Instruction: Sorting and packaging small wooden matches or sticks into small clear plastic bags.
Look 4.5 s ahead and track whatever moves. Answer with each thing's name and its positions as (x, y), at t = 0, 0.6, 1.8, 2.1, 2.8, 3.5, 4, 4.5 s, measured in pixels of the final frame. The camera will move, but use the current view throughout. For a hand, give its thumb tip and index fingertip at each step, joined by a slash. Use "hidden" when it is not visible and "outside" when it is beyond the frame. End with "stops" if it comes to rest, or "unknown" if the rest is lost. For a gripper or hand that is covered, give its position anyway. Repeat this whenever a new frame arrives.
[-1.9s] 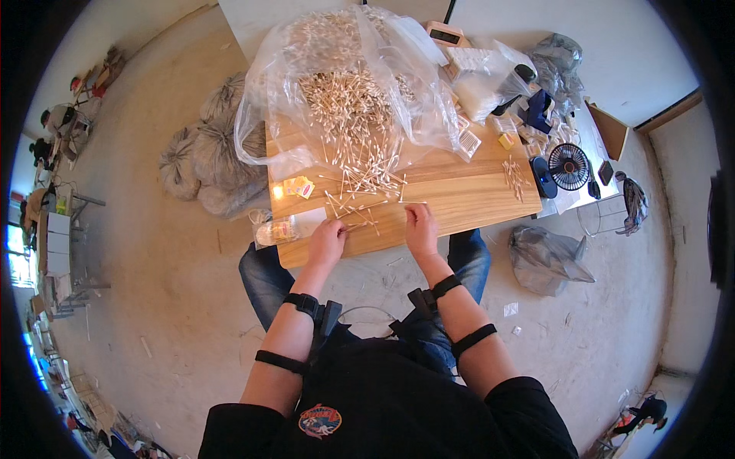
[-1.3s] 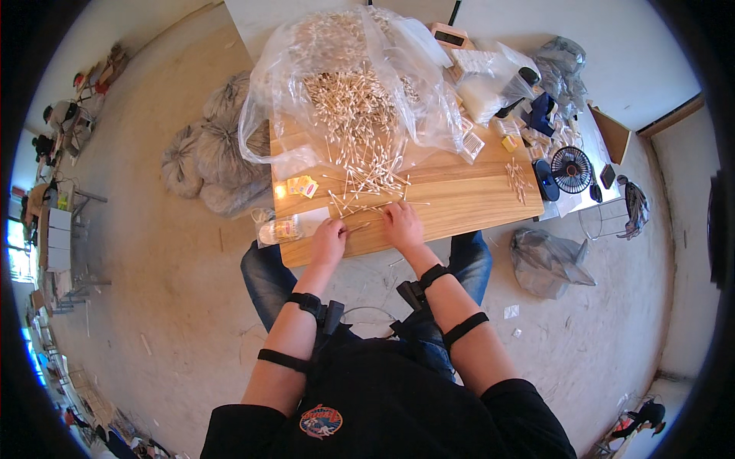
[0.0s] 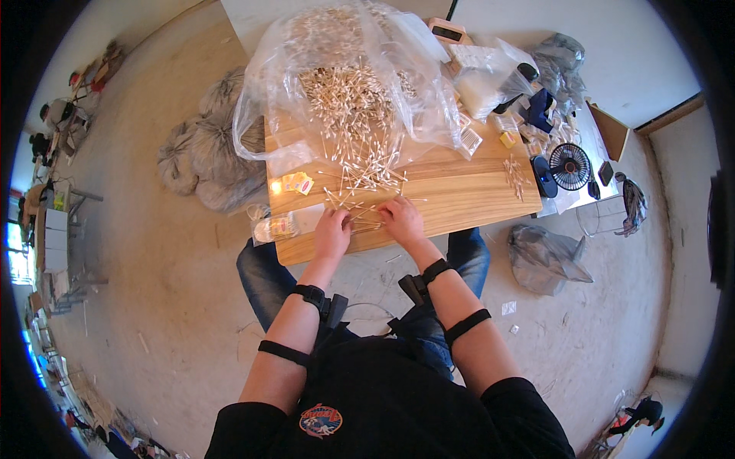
left hand: (351, 221)/(347, 216) (346, 225)/(343, 223) (337, 210)/(337, 210) stops
right hand: (382, 212)/(381, 209) (383, 210)/(382, 208) (410, 205)/(408, 203) (396, 207)/(392, 205) (404, 201)/(399, 196) (392, 202)/(389, 199) (391, 215)/(387, 214) (367, 203)/(369, 200)

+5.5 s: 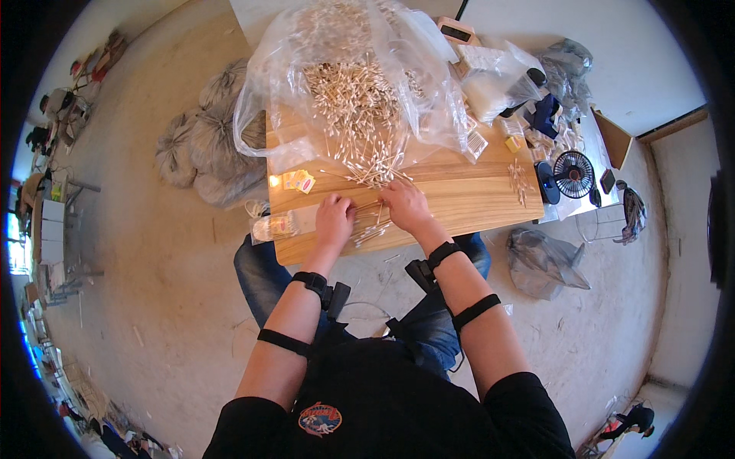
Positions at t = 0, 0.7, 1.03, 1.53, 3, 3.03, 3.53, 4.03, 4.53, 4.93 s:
small bunch of wooden cotton swabs: (369, 227) (369, 227) (362, 221) (368, 217) (380, 216) (380, 216) (372, 221) (370, 223) (367, 221) (368, 217)
left hand: (354, 209)/(352, 206) (361, 233)/(354, 212) (359, 236)/(343, 200) (369, 227)/(354, 197) (377, 220)/(372, 197) (377, 220)/(371, 197) (366, 227)/(360, 210) (363, 237)/(353, 208) (367, 232)/(361, 207) (363, 223)/(358, 201)
right hand: (389, 200)/(383, 200) (398, 201)/(397, 198) (375, 206)/(377, 201) (425, 215)/(426, 210) (403, 210)/(403, 207) (403, 210)/(402, 207) (414, 205)/(415, 204) (402, 227)/(408, 204) (367, 236)/(376, 205) (373, 230)/(379, 203)

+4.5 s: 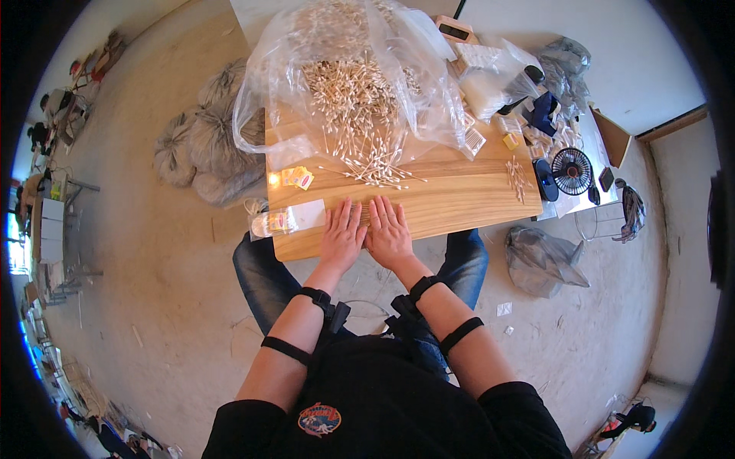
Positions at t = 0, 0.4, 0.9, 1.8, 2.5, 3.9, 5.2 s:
small bunch of wooden cotton swabs: (364, 217) (365, 213) (362, 199) (353, 198) (354, 199) (368, 213) (367, 214)
left hand: (364, 228)/(358, 203) (361, 219)/(355, 197) (357, 199)/(350, 177) (343, 214)/(337, 214) (342, 220)/(340, 219) (352, 197)/(352, 188) (361, 228)/(349, 196)
right hand: (365, 233)/(374, 202) (370, 227)/(376, 199) (363, 234)/(375, 198) (397, 212)/(399, 210) (386, 230)/(388, 227) (391, 203)/(392, 201) (389, 221)/(392, 201)

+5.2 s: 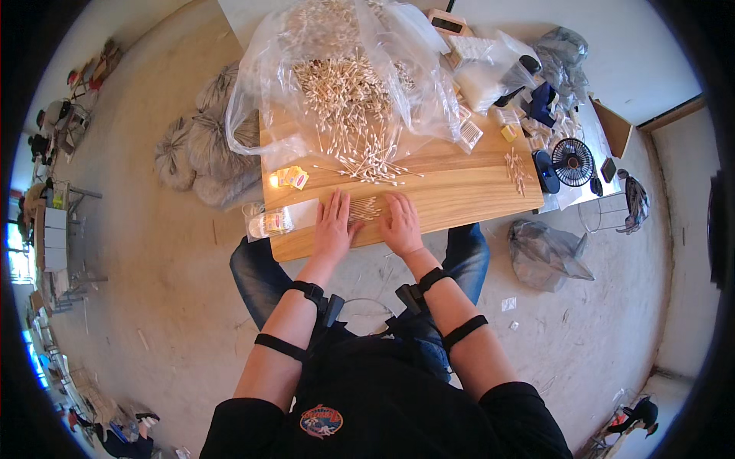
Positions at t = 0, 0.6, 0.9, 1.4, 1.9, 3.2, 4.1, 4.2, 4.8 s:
right hand: (388, 215)/(390, 195) (359, 221)/(364, 191) (361, 218)/(360, 191) (380, 213)/(374, 211) (374, 213)/(369, 211) (374, 210)/(369, 202) (363, 216)/(361, 192) stops

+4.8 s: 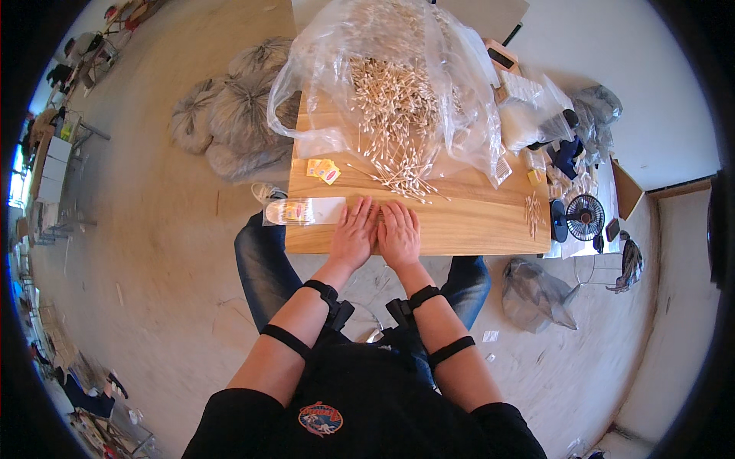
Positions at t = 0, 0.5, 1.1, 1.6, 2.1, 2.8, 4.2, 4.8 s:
small clear plastic bag with yellow label: (288, 211) (288, 211) (288, 211) (303, 212) (305, 212) (300, 211) (258, 220) hidden
small bunch of wooden cotton swabs: (380, 216) (381, 216) (354, 214) (332, 212) (315, 212) hidden hidden hidden
left hand: (375, 228)/(375, 204) (377, 229)/(376, 205) (383, 227)/(377, 202) (290, 193)/(279, 183) (291, 193)/(283, 184) (283, 192)/(283, 208) (261, 226)/(255, 201) (328, 222)/(323, 203)
right hand: (381, 224)/(384, 206) (380, 230)/(386, 208) (377, 232)/(385, 205) (344, 222)/(349, 197) (321, 222)/(325, 193) (305, 230)/(320, 196) (266, 244)/(264, 209) (330, 241)/(322, 208)

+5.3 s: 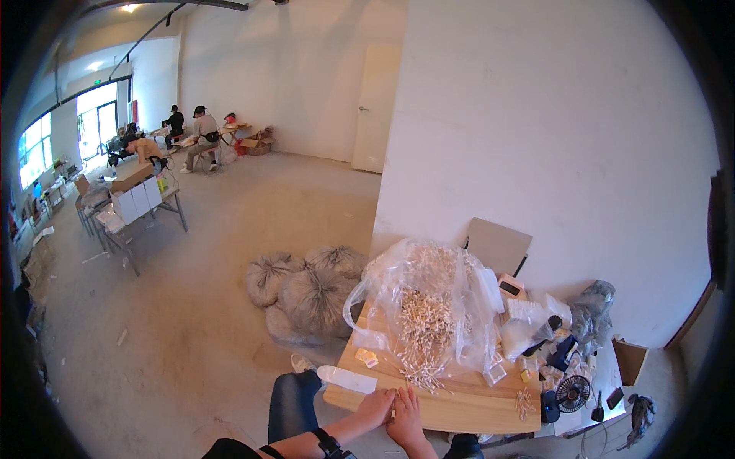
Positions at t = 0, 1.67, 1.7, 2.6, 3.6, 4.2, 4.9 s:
small clear plastic bag with yellow label: hidden (380, 416) (382, 416) (388, 411) (389, 413) (391, 414) (392, 407)
left hand: (392, 407)/(391, 394) (383, 430)/(386, 425) (384, 432)/(388, 426) (392, 395)/(392, 399) (391, 403)/(391, 402) (393, 408)/(392, 405) (390, 405)/(384, 401)
right hand: (391, 416)/(395, 393) (392, 416)/(394, 413) (393, 416)/(395, 414) (405, 408)/(407, 408) stops

